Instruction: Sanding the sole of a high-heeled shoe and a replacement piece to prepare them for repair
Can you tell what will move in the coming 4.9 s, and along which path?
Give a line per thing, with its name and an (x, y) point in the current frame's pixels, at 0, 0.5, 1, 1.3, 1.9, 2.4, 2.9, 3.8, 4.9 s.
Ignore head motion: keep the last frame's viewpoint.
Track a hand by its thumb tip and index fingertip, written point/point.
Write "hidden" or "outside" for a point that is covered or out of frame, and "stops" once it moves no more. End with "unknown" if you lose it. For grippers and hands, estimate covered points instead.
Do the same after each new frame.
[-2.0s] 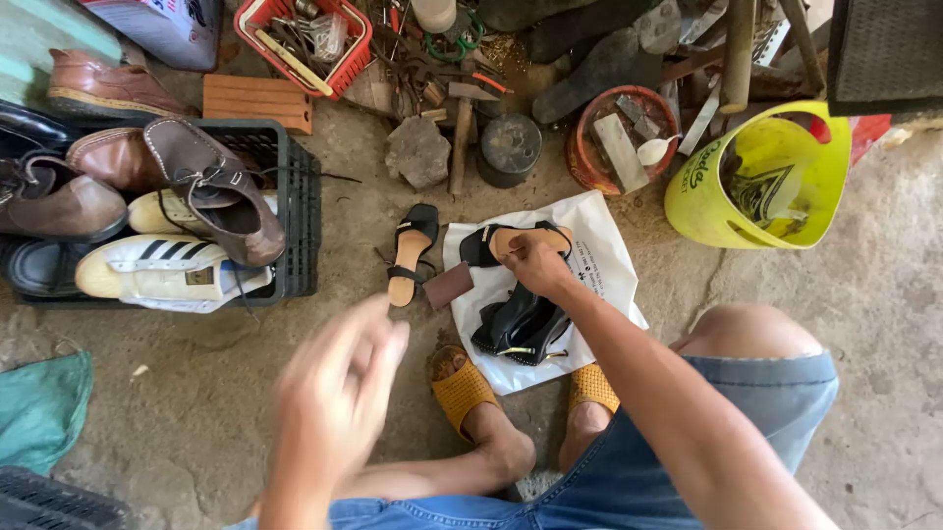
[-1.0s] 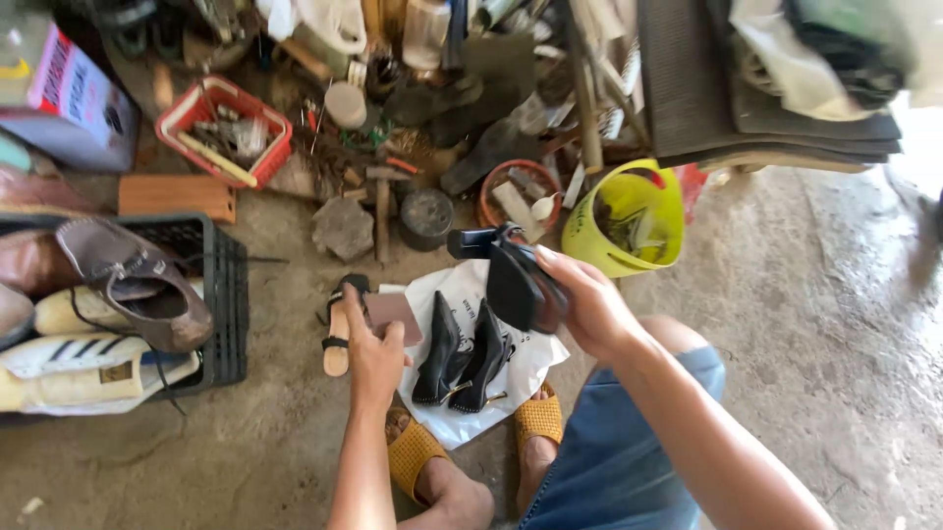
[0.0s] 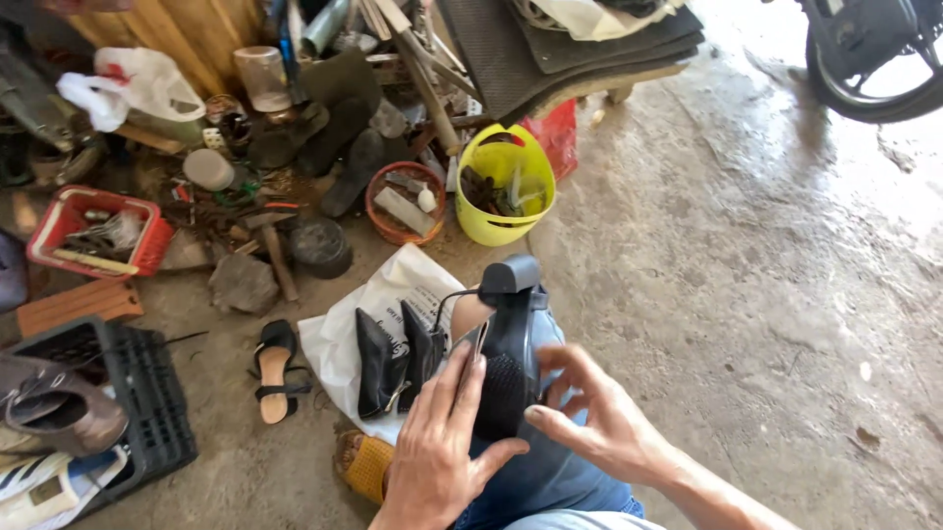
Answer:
black block-heeled sandal: (508, 350) (523, 345) (509, 354) (511, 359) (504, 354) (508, 353) (497, 364) (483, 377) (451, 308)
folded brown sandpaper: (477, 347) (471, 364) (431, 366) (423, 370) (406, 385) (406, 379) (408, 378) (400, 379) (430, 353)
left hand: (532, 442)/(480, 358) (530, 442)/(485, 368) (480, 446)/(445, 375) (454, 428)/(440, 384) (459, 435)/(424, 397) (447, 430)/(424, 392) (456, 435)/(422, 388) (447, 436)/(419, 386) (436, 365)/(409, 336)
right hand: (529, 412)/(529, 362) (536, 292)/(521, 249) (555, 312)/(552, 274) (555, 322)/(549, 284) (555, 333)/(553, 284) (543, 356)/(565, 271) (523, 382)/(515, 331) (524, 384)/(520, 349) (486, 330)/(482, 274)

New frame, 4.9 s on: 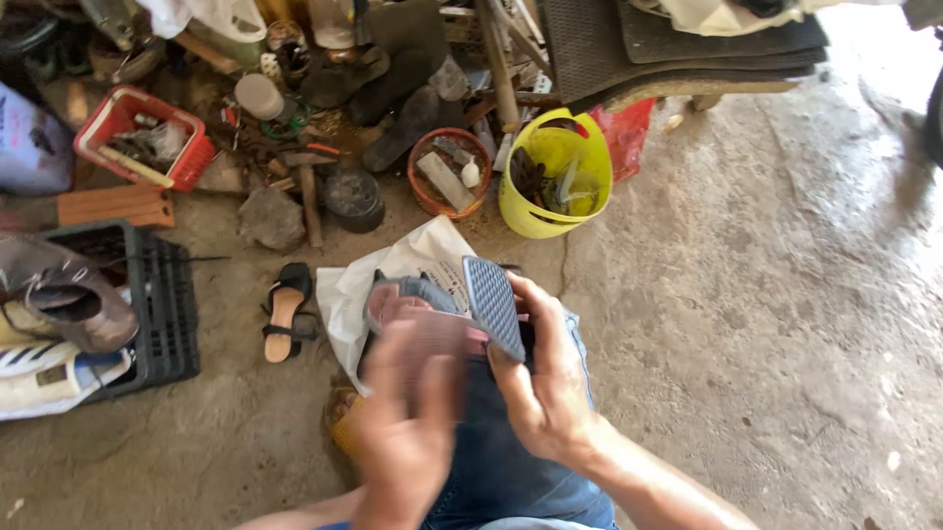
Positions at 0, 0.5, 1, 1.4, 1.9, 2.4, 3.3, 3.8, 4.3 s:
black block-heeled sandal: (469, 311) (458, 309) (529, 331) (536, 338) (534, 338) (534, 332) (537, 325) (527, 341) (519, 353)
folded brown sandpaper: (435, 353) (375, 326) (473, 315) (492, 321) (484, 303) (474, 297) (388, 264) (287, 315) (374, 347)
left hand: (438, 367)/(417, 328) (374, 329)/(337, 301) (460, 324)/(445, 294) (493, 325)/(487, 289) (482, 305)/(473, 269) (470, 299)/(465, 266) (384, 262)/(363, 241) (280, 316)/(281, 311) (356, 356)/(356, 326)
right hand: (501, 346)/(511, 281) (499, 356)/(518, 283) (577, 389)/(591, 318) (575, 399)/(591, 313) (582, 387)/(592, 309) (578, 383)/(587, 301) (593, 356)/(592, 293) unknown

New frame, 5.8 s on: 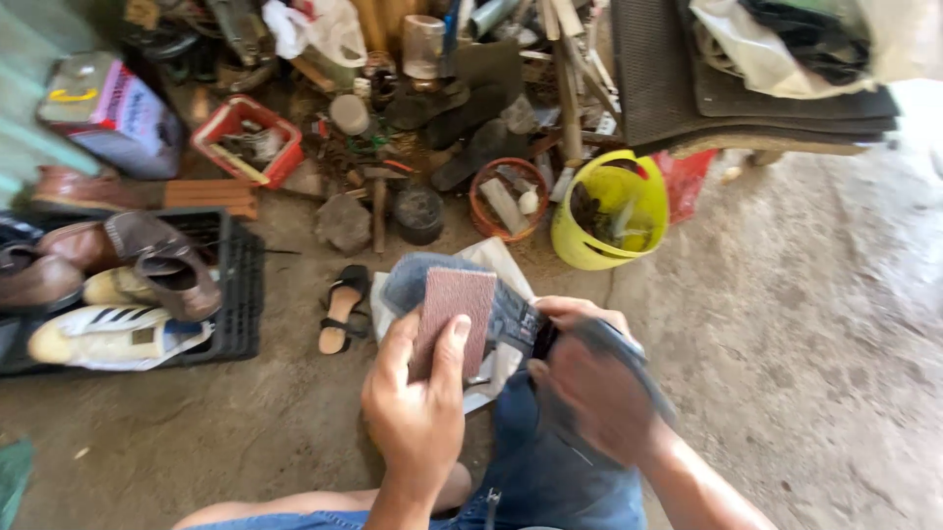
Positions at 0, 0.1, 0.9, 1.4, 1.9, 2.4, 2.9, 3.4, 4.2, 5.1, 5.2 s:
black block-heeled sandal: (528, 327) (573, 350) (562, 327) (570, 321) (577, 328) (562, 338) (538, 329) (549, 340) (613, 362) (621, 368) (621, 370)
folded brown sandpaper: (455, 318) (488, 306) (503, 327) (525, 343) (532, 387) (505, 333) (535, 335) (533, 343) (551, 345) (522, 345) (552, 364)
left hand: (456, 326)/(441, 311) (489, 310)/(479, 294) (507, 323)/(477, 291) (526, 341)/(499, 304) (530, 379)/(535, 374) (510, 341)/(502, 339) (540, 349)/(533, 321) (542, 354)/(541, 339) (556, 351)/(530, 314) (534, 355)/(519, 322) (538, 362)/(521, 327)
right hand: (552, 323)/(549, 328) (571, 365)/(600, 351) (584, 354)/(596, 298) (579, 348)/(589, 290) (580, 319)/(576, 308) (581, 358)/(584, 305) (570, 359)/(570, 307) (574, 364)/(577, 314) (661, 372)/(662, 334) (628, 394)/(661, 360) (628, 389)/(660, 354)

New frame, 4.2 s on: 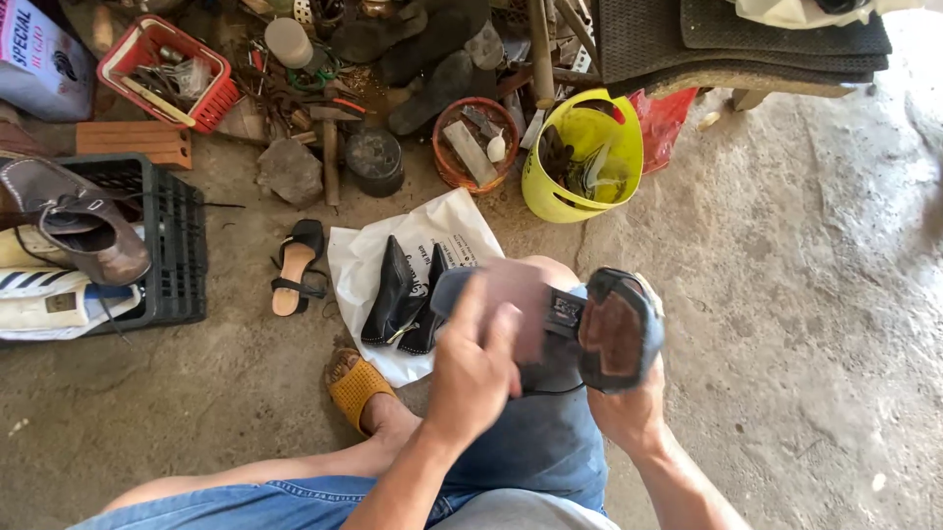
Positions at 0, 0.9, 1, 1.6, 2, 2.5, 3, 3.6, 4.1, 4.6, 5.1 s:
black block-heeled sandal: (578, 321) (585, 329) (585, 332) (574, 329) (566, 326) (587, 329) (593, 330) (590, 335) (589, 328) (589, 330) (542, 289)
folded brown sandpaper: (511, 306) (480, 307) (511, 327) (489, 303) (519, 351) (507, 336) (507, 318) (529, 321) (411, 300) (430, 311) (402, 321)
left hand: (515, 313)/(490, 272) (492, 318)/(477, 281) (495, 326)/(479, 287) (497, 326)/(490, 281) (498, 350)/(486, 309) (492, 349)/(474, 304) (499, 329)/(474, 283) (506, 318)/(499, 269) (425, 306)/(405, 268) (426, 315)/(405, 273) (391, 338)/(369, 299)
right hand: (627, 332)/(631, 291) (591, 356)/(628, 321) (591, 352)/(626, 314) (590, 346)/(617, 315) (587, 346)/(619, 312) (614, 347)/(642, 317) (609, 351)/(639, 316) (608, 350)/(641, 326) (616, 351)/(642, 322) (612, 358)/(642, 315) (592, 312)/(607, 267)

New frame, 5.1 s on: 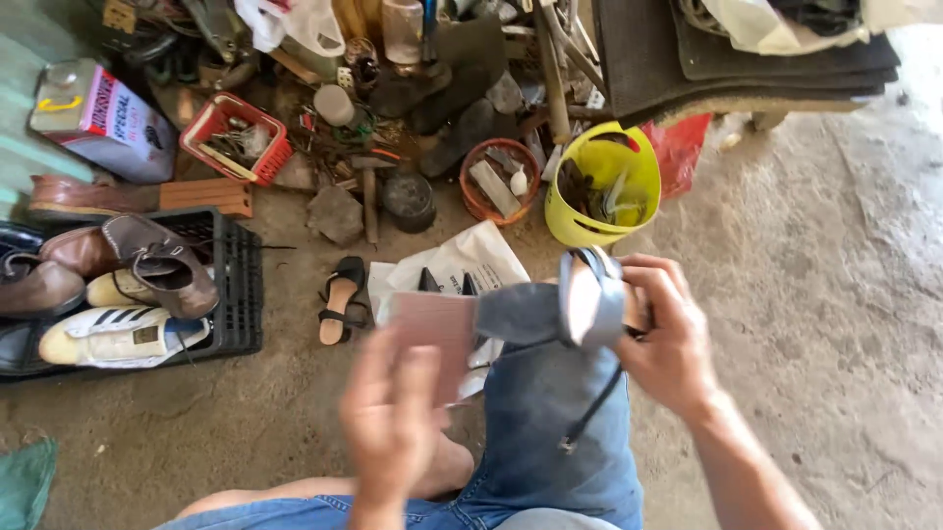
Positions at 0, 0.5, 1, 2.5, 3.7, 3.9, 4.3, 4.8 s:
black block-heeled sandal: (560, 306) (563, 320) (559, 321) (351, 292) (402, 274) stops
folded brown sandpaper: (433, 339) (522, 318) (514, 318) (324, 271) (426, 291) (420, 286) (429, 287) (428, 288)
left hand: (424, 352)/(404, 321) (514, 326)/(502, 295) (514, 332)/(495, 298) (329, 309)/(306, 295) (412, 335)/(412, 288) (409, 326)/(411, 282) (421, 325)/(419, 281) (417, 327)/(414, 287)
right hand: (609, 326)/(618, 282) (582, 331)/(600, 291) (578, 335)/(594, 297) (473, 386)/(469, 313) (448, 273)/(429, 262) (450, 274)/(429, 261) (455, 268)/(432, 261) (455, 271)/(429, 269)

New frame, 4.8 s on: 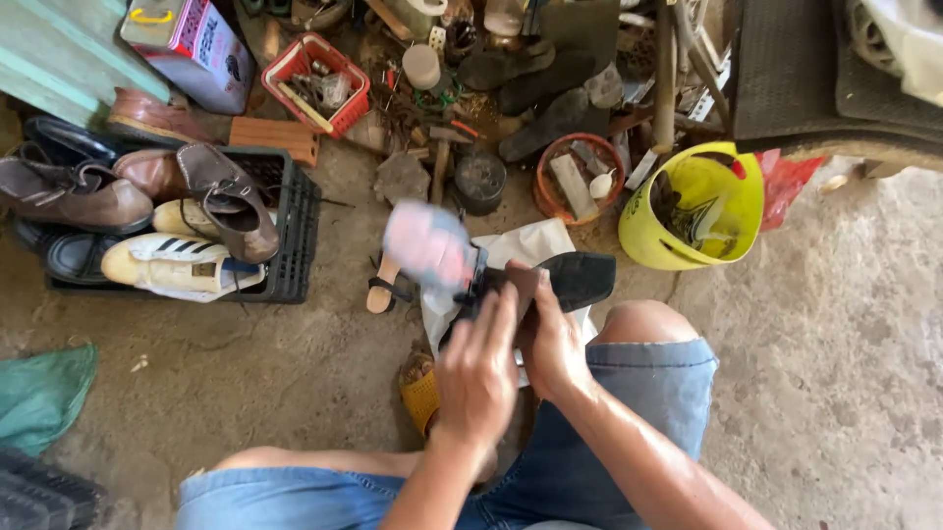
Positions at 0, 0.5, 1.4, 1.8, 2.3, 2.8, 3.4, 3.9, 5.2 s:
black block-heeled sandal: (489, 274) (493, 273) (519, 264) (502, 267) (508, 269) (506, 269) (501, 274) (497, 274) (733, 306)
folded brown sandpaper: (519, 294) (511, 292) (484, 294) (511, 289) (518, 294) (508, 292) (531, 295) (527, 290) (602, 433)
left hand: (497, 332)/(506, 290) (492, 340)/(503, 295) (472, 329)/(472, 296) (500, 320)/(498, 288) (498, 332)/(508, 297) (496, 328)/(501, 295) (501, 317)/(517, 287) (499, 315)/(515, 281) (561, 450)/(558, 408)
right hand: (545, 280)/(513, 270) (552, 281)/(523, 269) (554, 274)/(528, 255) (556, 281)/(524, 259) (565, 278)/(531, 256) (565, 277)/(527, 258) (550, 276)/(528, 264) (550, 277)/(528, 264) (879, 312)/(756, 291)

